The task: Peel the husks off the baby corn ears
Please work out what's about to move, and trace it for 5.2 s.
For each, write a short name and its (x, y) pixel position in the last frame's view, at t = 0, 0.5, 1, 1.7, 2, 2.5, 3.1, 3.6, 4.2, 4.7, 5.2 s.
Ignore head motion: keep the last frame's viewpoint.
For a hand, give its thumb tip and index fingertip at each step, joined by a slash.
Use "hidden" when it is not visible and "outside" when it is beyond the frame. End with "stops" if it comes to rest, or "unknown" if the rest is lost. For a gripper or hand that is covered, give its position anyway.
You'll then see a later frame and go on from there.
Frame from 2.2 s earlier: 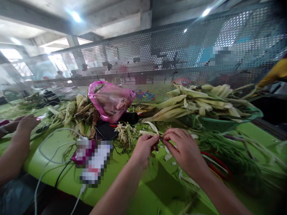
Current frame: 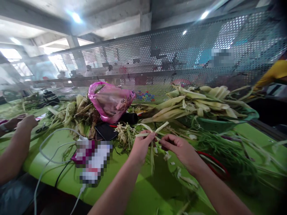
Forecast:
small pale green corn piece with loose husk strips: (156, 136) (156, 139) (158, 138) (157, 136) (155, 136) (158, 139) (165, 138) (157, 136) (159, 137) (159, 138) (161, 140)
right hand: (159, 140)/(160, 144) (158, 145)/(155, 134) (165, 141)/(165, 143) (165, 141)/(160, 136) (166, 143)/(158, 138) (162, 142)/(162, 142) (165, 136)/(166, 137) (161, 139)/(163, 138) (164, 138)/(163, 136) (167, 144)/(158, 140) (165, 140)/(163, 139)

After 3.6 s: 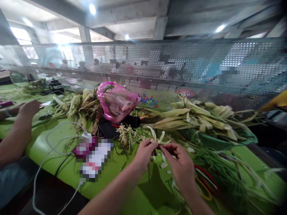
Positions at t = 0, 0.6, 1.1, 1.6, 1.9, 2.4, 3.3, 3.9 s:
small pale green corn piece with loose husk strips: (159, 144) (160, 145) (161, 147) (162, 148) (163, 147) (160, 145) (158, 143) (163, 149)
left hand: (160, 142)/(158, 146) (160, 144)/(159, 145) (160, 149)/(157, 151) (160, 151)/(160, 154) (165, 149)/(162, 152) (161, 146)/(159, 150) (159, 143)/(155, 148) (163, 148)/(162, 152)
right hand: (163, 148)/(165, 147) (165, 147)/(165, 145) (168, 154)/(160, 149) (166, 149)/(164, 148) (167, 148)/(166, 145) (166, 149)/(164, 146) (161, 151)/(160, 152) (172, 146)/(172, 144)

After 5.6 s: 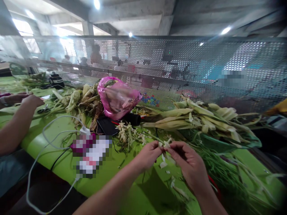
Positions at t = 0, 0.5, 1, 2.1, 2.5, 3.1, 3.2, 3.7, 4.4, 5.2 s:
left hand: (166, 148)/(163, 152) (168, 148)/(162, 153) (167, 150)/(160, 153) (165, 156)/(165, 156) (170, 158)/(166, 157) (172, 157)/(167, 157) (172, 155)/(167, 155) (166, 145)/(164, 148) (164, 147)/(161, 154) (158, 147)/(160, 153)
right hand: (168, 149)/(169, 147) (170, 147)/(170, 148) (169, 147)/(169, 148) (168, 151)/(164, 144) (166, 153)/(162, 145) (170, 150)/(167, 148) (170, 149)/(168, 146) (163, 149)/(164, 144) (165, 148)/(167, 143) (173, 146)/(174, 145)

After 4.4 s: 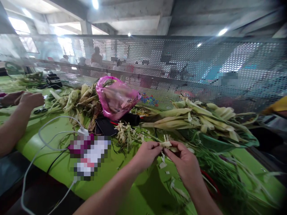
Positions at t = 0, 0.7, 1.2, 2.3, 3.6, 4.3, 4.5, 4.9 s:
small pale green corn piece with loose husk strips: (165, 146) (167, 145) (163, 147) (161, 142) (168, 149) (169, 153) (167, 152) (163, 144)
left hand: (164, 147)/(160, 155) (158, 148)/(159, 153) (162, 144)/(161, 154) (165, 144)/(164, 148) (170, 147)/(166, 156) (171, 162)/(173, 167) (171, 153)/(171, 157) (165, 143)/(165, 147)
right hand: (164, 148)/(166, 143) (172, 146)/(174, 145) (166, 148)/(165, 145) unknown

